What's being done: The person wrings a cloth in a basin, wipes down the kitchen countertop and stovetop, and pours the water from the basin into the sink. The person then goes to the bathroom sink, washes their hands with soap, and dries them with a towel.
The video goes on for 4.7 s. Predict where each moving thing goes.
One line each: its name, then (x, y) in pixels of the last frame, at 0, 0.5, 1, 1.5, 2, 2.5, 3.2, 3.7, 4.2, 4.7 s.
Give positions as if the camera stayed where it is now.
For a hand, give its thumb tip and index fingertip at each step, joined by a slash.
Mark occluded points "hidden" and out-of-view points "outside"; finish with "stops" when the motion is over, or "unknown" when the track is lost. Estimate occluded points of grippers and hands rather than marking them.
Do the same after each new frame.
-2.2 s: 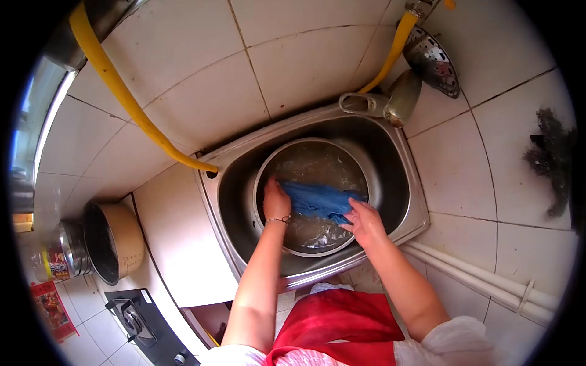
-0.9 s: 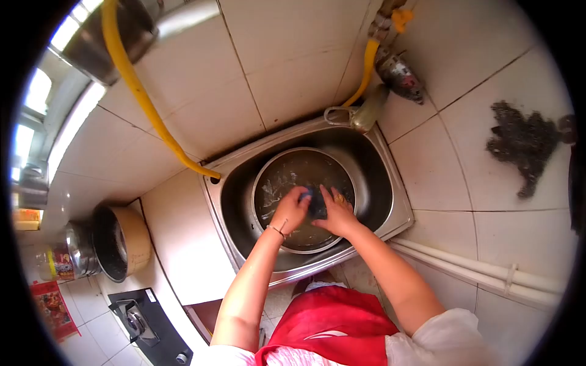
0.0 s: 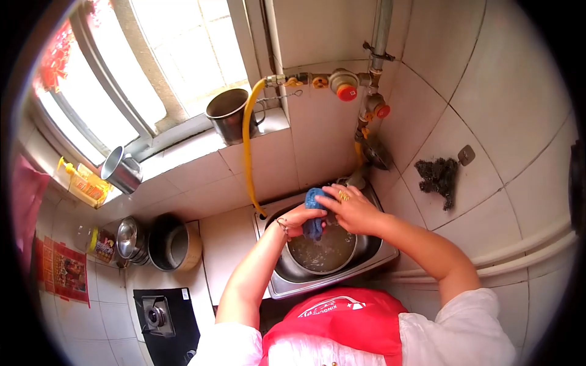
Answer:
blue cloth: (315, 212) (325, 202) (311, 189) (324, 211) (313, 199) (316, 216) (322, 227) (315, 219) (292, 221) (297, 228)
left hand: (325, 210)/(327, 208) (325, 214)/(324, 211) (314, 204)/(311, 198) (321, 220)/(317, 216) (313, 209)/(311, 195) (319, 227)/(316, 222) (318, 226)/(317, 221) (311, 232)/(309, 218) (297, 235)/(297, 234) (270, 237)/(272, 233)
right hand: (338, 215)/(322, 198) (327, 209)/(325, 199) (332, 205)/(328, 185) (330, 212)/(330, 206) (329, 216)/(323, 194) (323, 217)/(321, 211) (316, 234)/(316, 228) (318, 213)/(319, 214) (298, 220)/(294, 215) (312, 208)/(310, 209)

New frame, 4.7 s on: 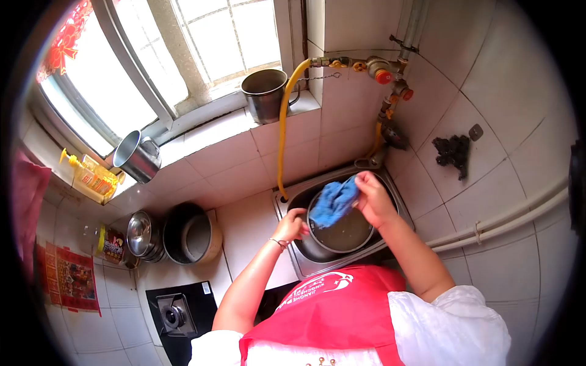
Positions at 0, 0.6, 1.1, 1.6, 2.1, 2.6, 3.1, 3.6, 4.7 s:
blue cloth: (333, 202) (356, 204) (343, 197) (262, 203) (205, 154) stops
large steel basin: (341, 220) (341, 220) (341, 220) (341, 220) (341, 220) (341, 220) (341, 220) (340, 219) (300, 216)
dark pot with tan exterior: (191, 234) (191, 234) (191, 234) (191, 234) (188, 233) (215, 240) (233, 231) stops
left hand: (308, 213)/(306, 211) (341, 212)/(335, 191) (306, 204)/(310, 198) (209, 197)/(212, 195) (206, 228)/(198, 214) (237, 256)/(235, 257) (266, 239)/(263, 227) (314, 234)/(305, 231) (268, 250)/(266, 250)
right hand: (357, 178)/(356, 179) (352, 183)/(352, 181) (384, 184)/(385, 181) (303, 175)/(304, 176) (276, 202)/(276, 183) (378, 227)/(380, 222) (377, 217)/(378, 213) (370, 214)/(370, 208) (342, 182)/(340, 173)

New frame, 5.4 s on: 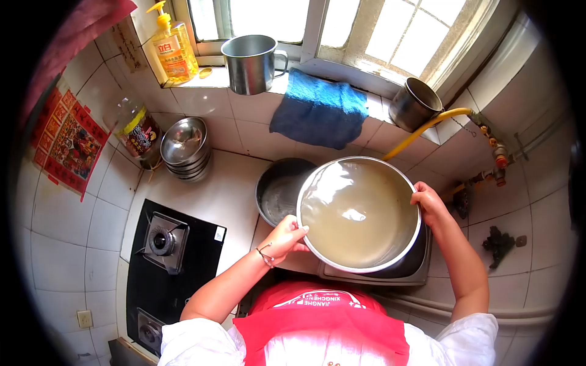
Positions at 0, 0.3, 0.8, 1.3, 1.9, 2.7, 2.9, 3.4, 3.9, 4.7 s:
large steel basin: (359, 214) (356, 214) (352, 211) (351, 209) (350, 205) (374, 232) (386, 250) (401, 246) (395, 235) (373, 252)
left hand: (308, 226)/(307, 224) (304, 225)/(305, 223) (301, 222)/(305, 223) (299, 221)/(301, 222) (299, 222)/(304, 223) (340, 222)/(336, 220) (361, 227)/(358, 227) (421, 217)/(413, 204) (311, 298)/(299, 290) outside
right hand: (412, 201)/(414, 192) (410, 200)/(413, 191) (409, 197)/(411, 187) (406, 191)/(409, 181) (402, 175)/(404, 168) (407, 244)/(412, 239) (407, 260)/(410, 256) (398, 269)/(398, 268) (392, 265)/(385, 265) (388, 276)/(386, 267)

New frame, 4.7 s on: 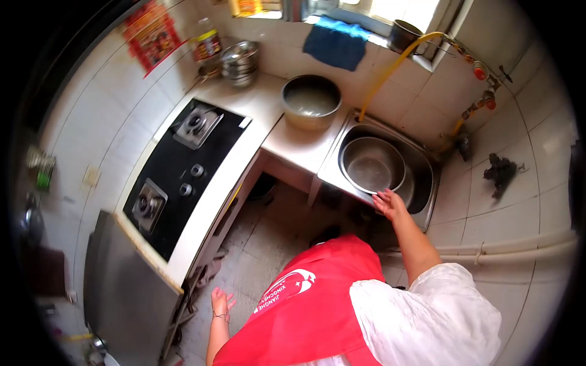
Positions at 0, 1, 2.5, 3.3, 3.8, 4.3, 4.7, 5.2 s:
left hand: (226, 293)/(219, 286) outside outside unknown
right hand: (384, 194)/(385, 190) (167, 345)/(176, 338) outside unknown

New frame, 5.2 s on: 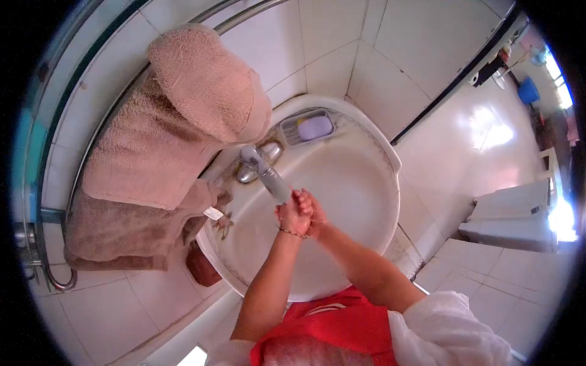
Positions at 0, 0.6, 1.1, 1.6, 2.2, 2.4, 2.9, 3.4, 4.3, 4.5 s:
lavender soap bar: (314, 127) (314, 127) (314, 127) (312, 128) (315, 114) (312, 186) (327, 199) (304, 132) stops
left hand: (291, 187)/(298, 199) (367, 244)/(370, 231) (294, 193)/(298, 195) (313, 202)/(313, 206) (294, 202)/(302, 197) (290, 194)/(299, 191) (323, 178)/(319, 178) (340, 136)/(331, 130) (312, 154)/(345, 132) (355, 143)/(401, 150)
right hand: (300, 194)/(292, 200) (288, 216)/(286, 213) (232, 296)/(231, 290) (318, 134)/(318, 123) (311, 130)/(310, 112) (306, 182)/(304, 166) (321, 184)/(307, 185) (335, 124)/(313, 132) (369, 180)/(349, 168) (375, 159)/(370, 144)

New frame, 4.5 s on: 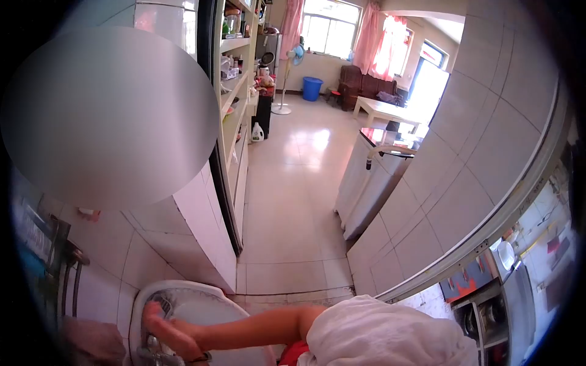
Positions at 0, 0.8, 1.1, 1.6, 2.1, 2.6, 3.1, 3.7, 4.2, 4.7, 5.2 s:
bunched pink towel: (93, 341) (93, 341) (93, 341) (93, 341) (93, 341) (93, 341) (93, 341) (93, 341) (93, 341) (93, 341) (91, 355)
left hand: (131, 328)/(138, 323) (179, 315)/(196, 323) (207, 319)/(213, 322) (193, 349)/(198, 346) (185, 354)/(184, 355) (172, 357)/(179, 355) (203, 339)/(202, 336) (189, 348)/(191, 348) (206, 349)/(207, 348) (161, 362)/(144, 356) (80, 350)/(74, 337)
right hand: (162, 318)/(153, 313) outside/(200, 364) outside outside/(196, 364) (174, 350)/(178, 362) (185, 354)/(188, 360) outside outside (193, 365)/(198, 360) (184, 348)/(187, 349) (104, 339)/(108, 355)

